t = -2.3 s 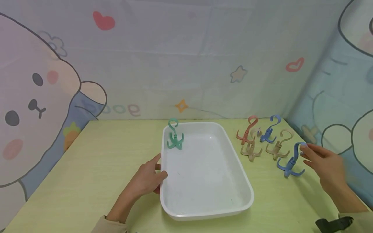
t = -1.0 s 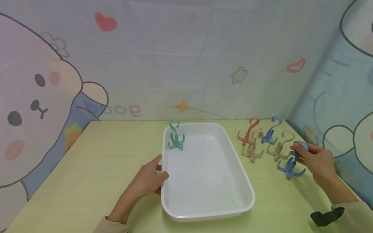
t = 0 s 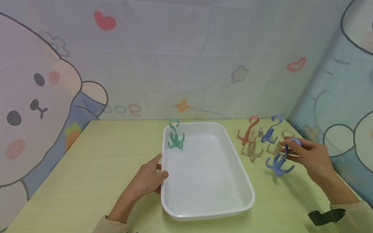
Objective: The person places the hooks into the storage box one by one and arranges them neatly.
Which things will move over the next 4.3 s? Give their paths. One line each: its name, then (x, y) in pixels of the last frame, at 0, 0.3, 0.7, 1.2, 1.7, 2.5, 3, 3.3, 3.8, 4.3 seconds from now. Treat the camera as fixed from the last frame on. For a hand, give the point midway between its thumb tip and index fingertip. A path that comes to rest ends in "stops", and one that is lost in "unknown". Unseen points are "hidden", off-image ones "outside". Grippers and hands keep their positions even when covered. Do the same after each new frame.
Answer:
blue plastic hook: (280, 162) (277, 163) (274, 161) (269, 158) (264, 156) (252, 149) (245, 147) (238, 146) (230, 145) (225, 143)
right hand: (278, 139) (274, 139) (271, 136) (266, 133) (261, 130) (246, 124) (239, 121) (233, 120) (225, 119) (220, 118)

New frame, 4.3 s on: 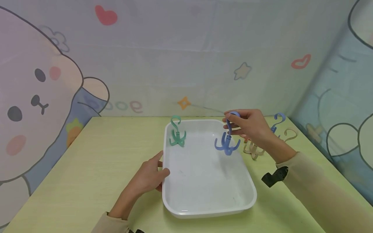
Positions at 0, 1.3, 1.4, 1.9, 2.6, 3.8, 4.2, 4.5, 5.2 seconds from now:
blue plastic hook: (227, 142) (215, 139) (214, 139) (211, 138) stops
right hand: (222, 117) (210, 115) (209, 116) (206, 116) (203, 116) stops

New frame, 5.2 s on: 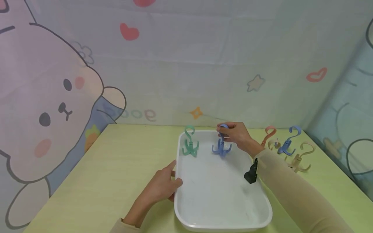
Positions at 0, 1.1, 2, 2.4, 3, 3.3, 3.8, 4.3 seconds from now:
right hand: (215, 127) (213, 126) (215, 127) (218, 125) (224, 121) (227, 121) (233, 122) (239, 127)

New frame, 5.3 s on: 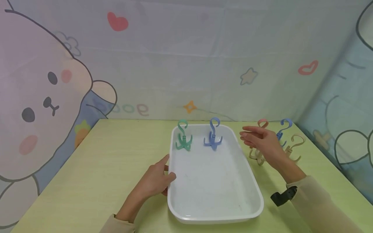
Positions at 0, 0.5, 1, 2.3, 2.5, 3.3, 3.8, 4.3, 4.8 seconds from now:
right hand: (239, 130) (242, 134) (250, 137) (265, 138) (267, 137) (261, 134) (255, 135) stops

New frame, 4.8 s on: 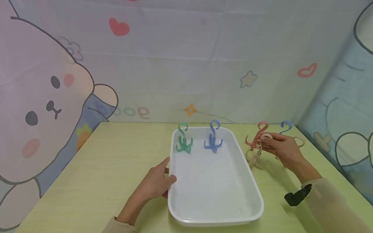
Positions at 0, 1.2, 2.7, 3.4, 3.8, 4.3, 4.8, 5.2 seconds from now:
beige plastic hook: (257, 156) (259, 155) (244, 152) (230, 152) (222, 153) (214, 154) (207, 155) (204, 157)
right hand: (256, 136) (255, 131) (239, 127) (225, 126) (217, 127) (209, 127) (202, 130) (199, 133)

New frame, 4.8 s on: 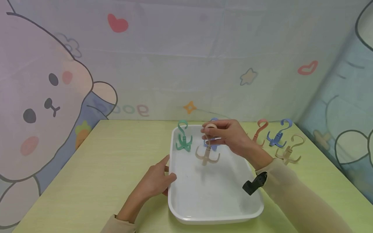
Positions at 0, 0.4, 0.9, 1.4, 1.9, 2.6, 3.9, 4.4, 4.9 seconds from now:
beige plastic hook: (207, 153) (203, 155) (199, 157) (196, 159) (191, 160) (188, 160) stops
right hand: (202, 129) (199, 131) (193, 134) (189, 138) (185, 139) (181, 139) (177, 140) (179, 142) (188, 140)

